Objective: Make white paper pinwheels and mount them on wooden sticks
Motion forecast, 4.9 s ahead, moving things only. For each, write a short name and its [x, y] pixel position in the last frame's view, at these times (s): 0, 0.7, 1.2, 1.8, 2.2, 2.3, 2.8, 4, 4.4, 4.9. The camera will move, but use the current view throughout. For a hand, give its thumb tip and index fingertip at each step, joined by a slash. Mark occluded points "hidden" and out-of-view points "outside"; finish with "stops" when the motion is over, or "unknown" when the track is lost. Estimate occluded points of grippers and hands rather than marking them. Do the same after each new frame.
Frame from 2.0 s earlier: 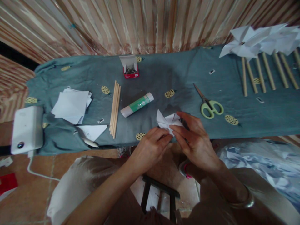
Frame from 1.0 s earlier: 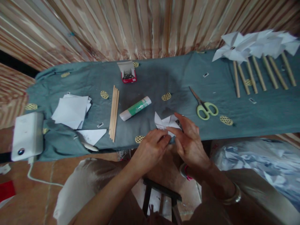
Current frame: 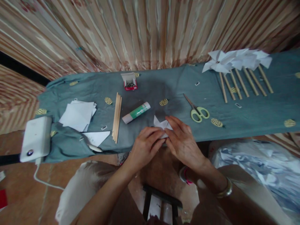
white paper pinwheel: [163, 126] [155, 132] [150, 134] [148, 131] [151, 132] [151, 131] [148, 131] [73, 104] [77, 105] [94, 111]
left hand: [162, 140]/[165, 134] [152, 134]/[156, 130] [155, 138]/[152, 129] [150, 135]/[147, 125] [154, 137]/[148, 125] [153, 137]/[148, 125] [150, 135]/[145, 123] [70, 106]/[73, 102] [73, 106]/[78, 102] [92, 114]/[94, 108]
right hand: [168, 136]/[163, 132] [164, 140]/[155, 134] [158, 148]/[149, 137] [161, 138]/[166, 115] [151, 135]/[159, 115] [151, 135]/[158, 115] [147, 134]/[152, 117] [129, 85]/[129, 87] [127, 83]/[127, 86] [155, 119]/[155, 120]

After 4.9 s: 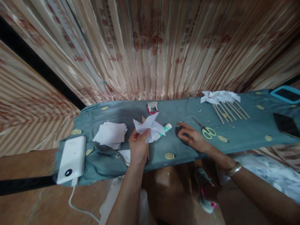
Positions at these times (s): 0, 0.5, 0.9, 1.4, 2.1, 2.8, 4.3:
white paper pinwheel: [150, 128] [160, 130] [162, 130] [166, 131] [178, 133] [184, 134] [183, 135]
small metal thumbtack: [178, 124] [180, 128] [182, 130] [184, 134] [189, 137] stops
left hand: [152, 129]/[146, 126] [163, 131]/[157, 127] [165, 131]/[159, 127] [169, 132]/[163, 127] [181, 134]/[174, 129] [190, 135]/[182, 130] [191, 137]/[183, 132]
right hand: [180, 135]/[179, 137] [181, 136]/[178, 135] [181, 138]/[179, 139] [186, 135]/[182, 135] [191, 137]/[189, 138] stops

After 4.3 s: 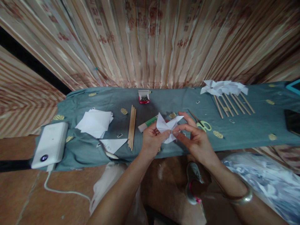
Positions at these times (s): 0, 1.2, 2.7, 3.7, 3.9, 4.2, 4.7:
white paper pinwheel: [168, 128] [168, 129] [169, 127] [173, 128] [173, 128] [172, 127] [161, 122]
small metal thumbtack: [172, 131] [172, 131] [175, 133] [177, 131] [177, 132] [178, 133] [188, 126]
left hand: [175, 131]/[168, 124] [173, 132]/[167, 123] [173, 128]/[168, 123] [178, 131]/[171, 124] [178, 131]/[171, 125] [175, 129]/[169, 124] [166, 124]/[158, 120]
right hand: [174, 132]/[173, 133] [172, 132]/[173, 132] [177, 137]/[176, 135] [178, 133]/[178, 135] [178, 133]/[178, 135] [181, 133]/[180, 135] [189, 128]/[185, 128]

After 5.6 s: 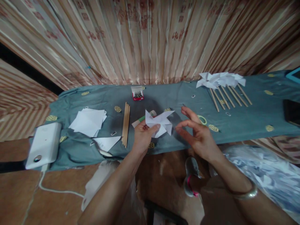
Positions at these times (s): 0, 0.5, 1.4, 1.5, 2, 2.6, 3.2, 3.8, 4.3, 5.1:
white paper pinwheel: [159, 123] [164, 126] [166, 127] [166, 128] [165, 128] [163, 128] [166, 136] stops
small metal thumbtack: [175, 128] [168, 130] [169, 131] [169, 131] [169, 132] [166, 132] [166, 137] stops
left hand: [162, 125]/[157, 119] [169, 128]/[164, 123] [171, 130]/[165, 123] [172, 130]/[166, 123] [172, 131]/[166, 124] [170, 132]/[164, 125] [170, 138]/[165, 132] [170, 138]/[165, 134] [169, 138]/[163, 134] [170, 138]/[163, 133]
right hand: [176, 128]/[175, 130] [171, 132]/[170, 133] [172, 132]/[171, 134] [172, 132]/[171, 134] [170, 132]/[171, 135] [167, 132]/[169, 134] [167, 139]/[166, 135] [166, 138]/[166, 135] stops

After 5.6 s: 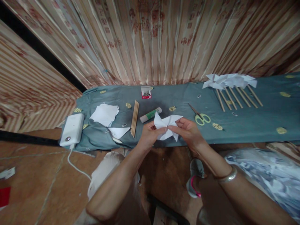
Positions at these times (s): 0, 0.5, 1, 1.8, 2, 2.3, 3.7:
white paper pinwheel: [167, 127] [170, 134] [172, 129] [170, 123] [169, 123] [168, 126] [187, 123]
wooden stick: [135, 119] [135, 119] [135, 119] [135, 119] [135, 119] [135, 119] [138, 111]
small metal thumbtack: [167, 127] [171, 134] [172, 129] [170, 125] [169, 125] [169, 127] [186, 124]
left hand: [172, 128]/[167, 124] [175, 137]/[171, 126] [171, 126]/[170, 121] [173, 126]/[166, 117] [173, 126]/[166, 118] [173, 127]/[166, 119] [137, 111]/[138, 112]
right hand: [168, 126]/[169, 122] [174, 127]/[174, 121] [172, 128]/[174, 124] [171, 125]/[175, 121] [170, 126]/[173, 123] [169, 128]/[169, 127] [188, 125]/[185, 124]

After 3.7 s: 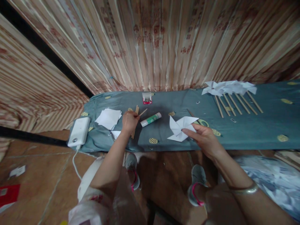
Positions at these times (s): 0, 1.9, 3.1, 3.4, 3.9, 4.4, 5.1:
white paper pinwheel: [182, 129] [163, 144] [162, 140] [163, 140] [163, 140] [168, 142] [164, 138]
wooden stick: [139, 116] [167, 162] [168, 161] [168, 161] [168, 160] [164, 159] [163, 163]
small metal thumbtack: [181, 130] hidden hidden hidden hidden [168, 142] hidden
left hand: [137, 116]/[139, 117] [169, 157]/[170, 160] unknown
right hand: [182, 130]/[181, 129] [172, 145]/[166, 141] [171, 140]/[167, 139] [171, 141]/[168, 139] [172, 141]/[167, 138] [169, 136]/[167, 139] [166, 138]/[169, 139]

